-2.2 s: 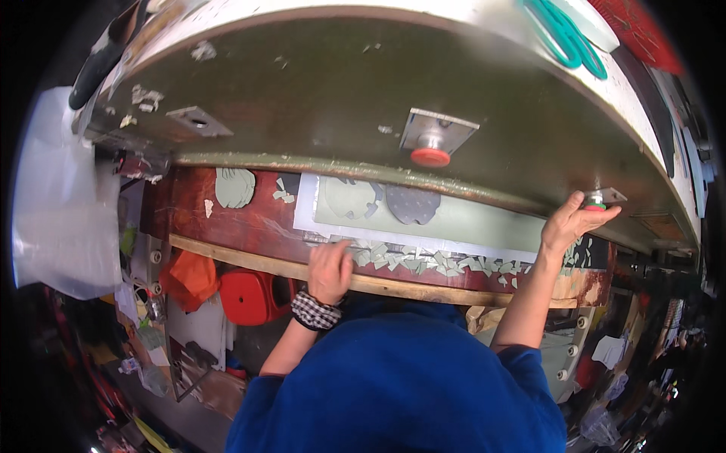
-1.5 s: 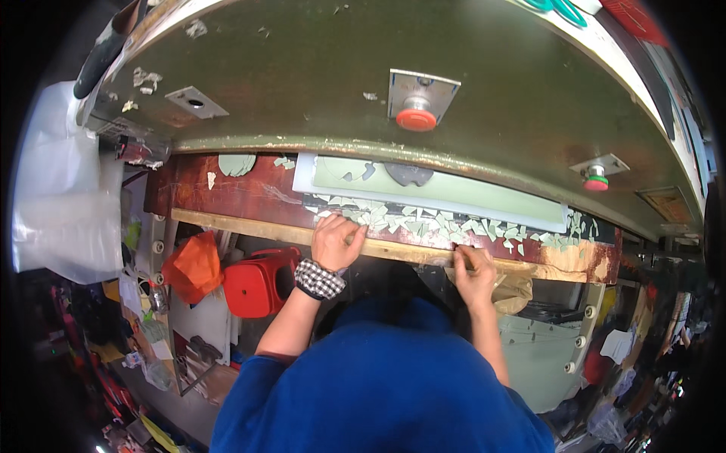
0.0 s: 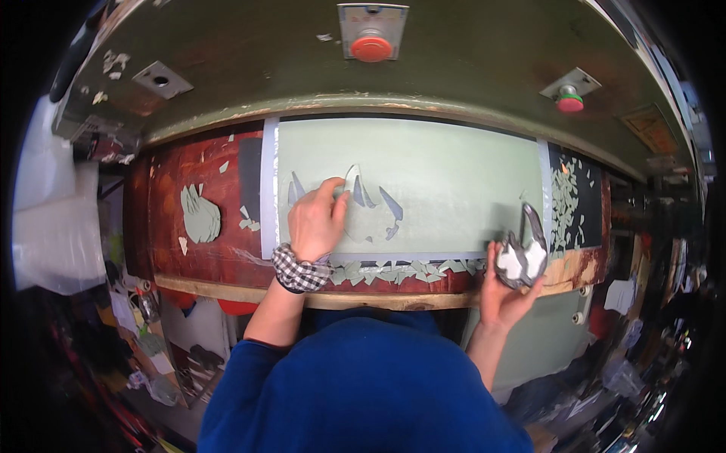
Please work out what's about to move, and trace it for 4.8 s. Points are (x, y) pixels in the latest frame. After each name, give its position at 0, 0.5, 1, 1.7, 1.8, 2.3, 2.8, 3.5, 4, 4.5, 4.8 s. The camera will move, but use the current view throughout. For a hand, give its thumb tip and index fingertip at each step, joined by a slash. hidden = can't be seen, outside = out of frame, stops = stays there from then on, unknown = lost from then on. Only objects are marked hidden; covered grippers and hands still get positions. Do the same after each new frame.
metal cutting die: (522, 254) (430, 209) (429, 204) (429, 204) (429, 204) (429, 204) (429, 204) (454, 176) (503, 192) (518, 124) (518, 124)
red wooden sliding table: (380, 226) (380, 226) (389, 240) (391, 239) (393, 234) (395, 220) (402, 210) (402, 210) (402, 210) (398, 243) (399, 256)
left hand: (345, 198)/(340, 185) (325, 219)/(325, 211) (352, 266)/(353, 262) (359, 282)/(357, 276) (361, 283)/(358, 276) (341, 252)/(345, 247) (364, 214)/(367, 206) (432, 189)/(426, 195) (399, 214)/(387, 222) (391, 278)/(391, 272) (387, 260)/(386, 254)
right hand: (540, 277)/(526, 244) (416, 230)/(459, 194) (553, 229)/(606, 250) (444, 288)/(445, 283) (466, 263)/(467, 257) (555, 227)/(563, 222) (496, 214)/(525, 191) (460, 201)/(473, 170) (478, 231)/(518, 186) (520, 183)/(571, 162) (528, 144)/(580, 147)

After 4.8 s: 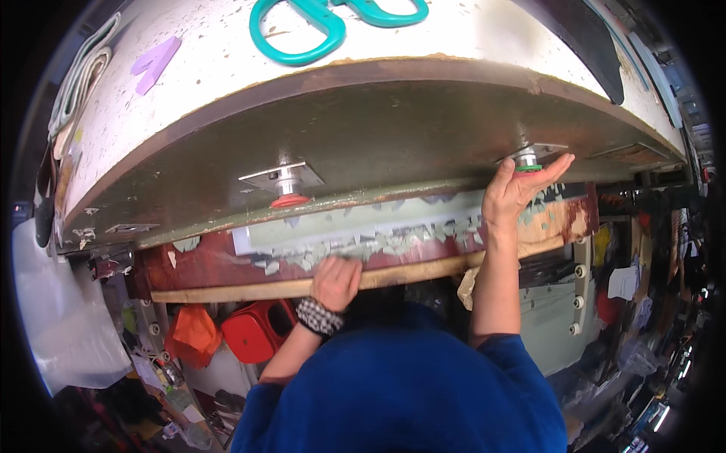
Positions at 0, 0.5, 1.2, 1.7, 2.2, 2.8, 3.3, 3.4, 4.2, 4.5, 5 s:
metal cutting die: (441, 222) (441, 222) (441, 267) (498, 269) (556, 291) (484, 237) (467, 184) (467, 184) (467, 184) (467, 184) (537, 245)
red wooden sliding table: (374, 247) (366, 210) (374, 238) (374, 238) (374, 238) (374, 238) (370, 238) (368, 235) (368, 195) (365, 221) (350, 240)
left hand: (357, 265)/(355, 261) (354, 243)/(350, 233) (380, 266)/(382, 258) (430, 259)/(424, 260) (341, 265)/(322, 249) (439, 315)/(448, 308) (356, 282)/(360, 272) (354, 272)/(358, 262) (350, 243)/(347, 232) (364, 285)/(362, 281) (422, 330)/(436, 300)
right hand: (495, 150)/(565, 150) (432, 232)/(437, 220) (433, 252)/(471, 207) (515, 267)/(512, 224) (564, 297)/(552, 266) (473, 255)/(513, 218) (498, 155)/(569, 136) (495, 146)/(570, 131) (439, 233)/(447, 216) (461, 235)/(486, 214) (533, 271)/(547, 240)

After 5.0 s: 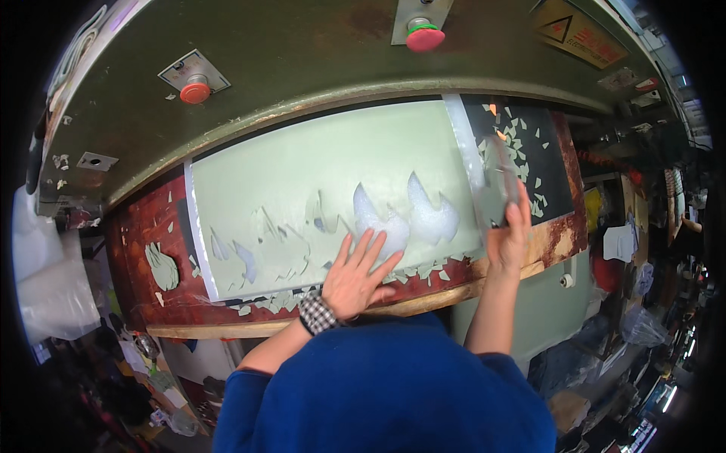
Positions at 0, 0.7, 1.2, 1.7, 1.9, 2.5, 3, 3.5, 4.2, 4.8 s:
metal cutting die: (503, 181) (523, 253) (531, 240) (530, 254) stops
large pale green sheet: (335, 187) (335, 187) (335, 187) (335, 187) (335, 187) (335, 187) (335, 187) (335, 187) (328, 196) (328, 201)
bunch of pale green cut pieces: hidden hidden (289, 268) (280, 268) (280, 266) (280, 265) (277, 299) (294, 351) (248, 321) (227, 290)
left hand: (390, 292)/(400, 252) (338, 261)/(338, 260) (269, 263)/(255, 254) (288, 266)/(264, 254) (288, 265)/(256, 245) (285, 256)/(259, 233) (271, 270)/(267, 247) (282, 317)/(287, 297) (222, 299)/(223, 283) (224, 250)/(207, 237)
right hand: (503, 207)/(516, 181) (538, 266)/(532, 242) (518, 234)/(538, 226) (292, 253)/(290, 235) (292, 250)/(293, 228) (285, 246)/(284, 233) (295, 276)/(299, 271) (291, 327)/(307, 324) (400, 291)/(402, 287) (372, 290)/(372, 286)

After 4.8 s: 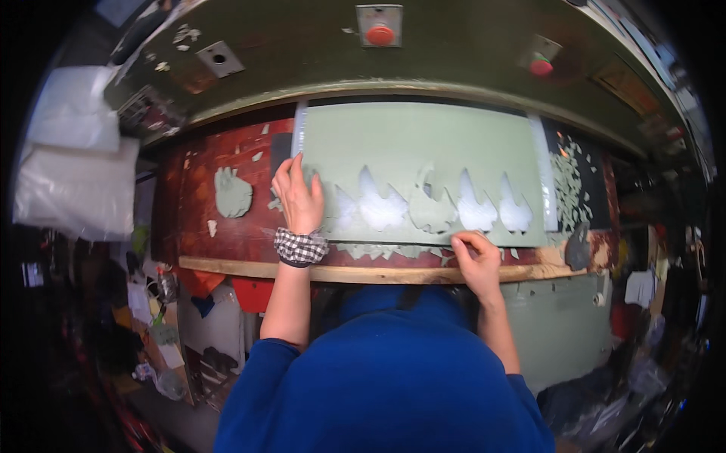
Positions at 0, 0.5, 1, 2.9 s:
pale green cut piece: (431, 206) (434, 202) (436, 236) hidden
left hand: (321, 177)/(310, 159) (421, 183)/(414, 173) (429, 226)/(428, 225) (308, 207)/(294, 193)
right hand: (456, 241)/(455, 239) (455, 230)/(459, 219) (460, 184)/(456, 164) (340, 222)/(343, 202)

